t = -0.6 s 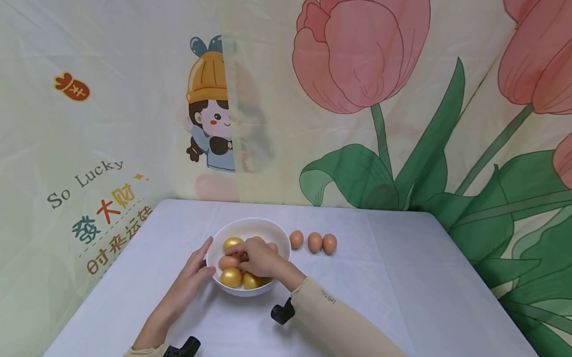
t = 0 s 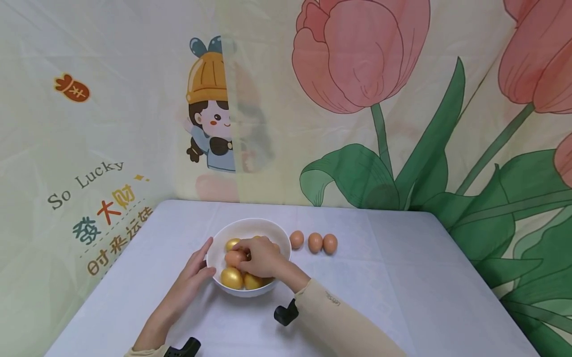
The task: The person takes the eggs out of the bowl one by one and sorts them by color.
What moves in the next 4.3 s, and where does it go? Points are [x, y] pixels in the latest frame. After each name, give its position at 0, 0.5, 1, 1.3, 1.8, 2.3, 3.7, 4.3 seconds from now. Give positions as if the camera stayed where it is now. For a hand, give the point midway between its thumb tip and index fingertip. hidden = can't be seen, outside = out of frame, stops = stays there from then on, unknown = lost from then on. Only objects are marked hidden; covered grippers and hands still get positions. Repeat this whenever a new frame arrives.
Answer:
brown egg: [235, 258] [255, 244] [300, 232] [324, 233] [345, 237] [346, 243] stops
right hand: [232, 259] [253, 245] [299, 234] [323, 234] [344, 236] [346, 242] [345, 248] [346, 248]

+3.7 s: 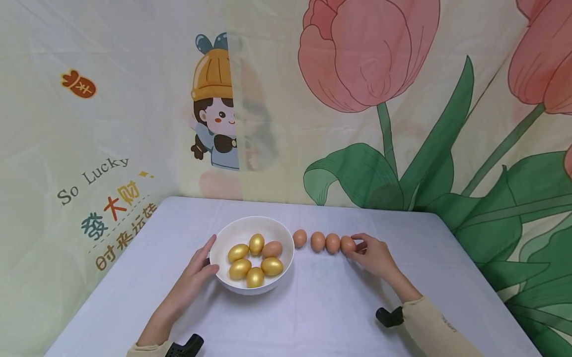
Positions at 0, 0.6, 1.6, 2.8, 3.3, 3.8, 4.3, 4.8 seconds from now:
brown egg: [273, 250] [273, 250] [273, 250] [273, 250] [263, 246] [258, 244] stops
right hand: [349, 247] [349, 248] [317, 235] [259, 240] [253, 243] stops

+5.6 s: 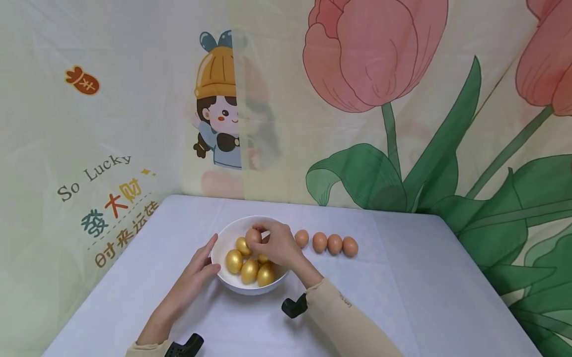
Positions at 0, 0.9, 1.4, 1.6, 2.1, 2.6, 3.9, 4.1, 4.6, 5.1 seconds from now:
brown egg: [254, 237] [266, 233] [313, 227] [333, 226] [361, 234] [372, 242] [368, 247] stops
right hand: [247, 238] [261, 233] [310, 228] [329, 228] [359, 234] [370, 242] [367, 247] stops

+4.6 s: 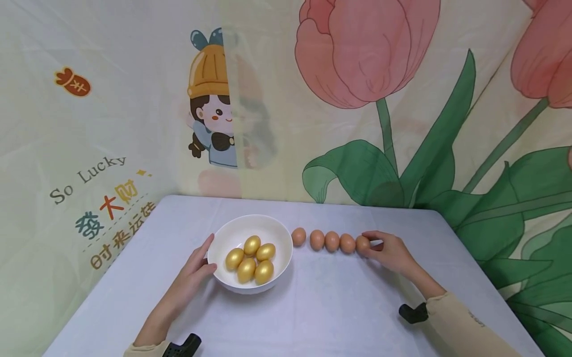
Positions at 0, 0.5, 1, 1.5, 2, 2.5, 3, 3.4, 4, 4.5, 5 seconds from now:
right hand: [361, 243] [360, 244] [359, 243] [359, 244] [363, 238] [335, 227] [281, 232] [257, 236] [246, 239] [243, 243] [242, 248]

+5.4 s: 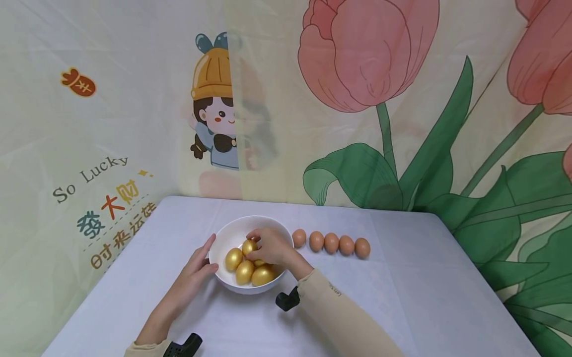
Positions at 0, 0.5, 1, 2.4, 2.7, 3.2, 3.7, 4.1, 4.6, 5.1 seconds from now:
golden egg: [249, 248] [249, 246] [248, 241] [302, 243] [308, 253] [306, 263] stops
right hand: [243, 250] [244, 249] [243, 242] [299, 245] [304, 255] [303, 264] [301, 264] stops

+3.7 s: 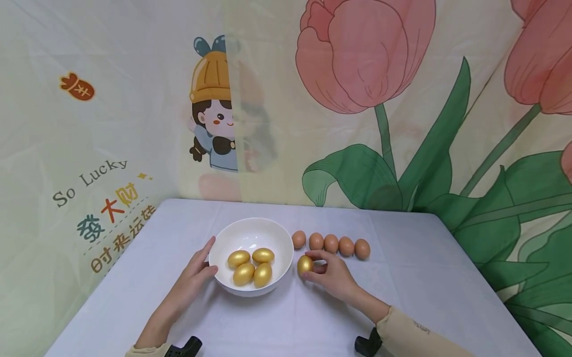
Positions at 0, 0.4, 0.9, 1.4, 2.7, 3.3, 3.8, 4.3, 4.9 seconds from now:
right hand: [301, 266] [300, 265] [300, 264] [299, 262] [299, 261] [311, 256] [298, 247] [256, 255] [236, 259]

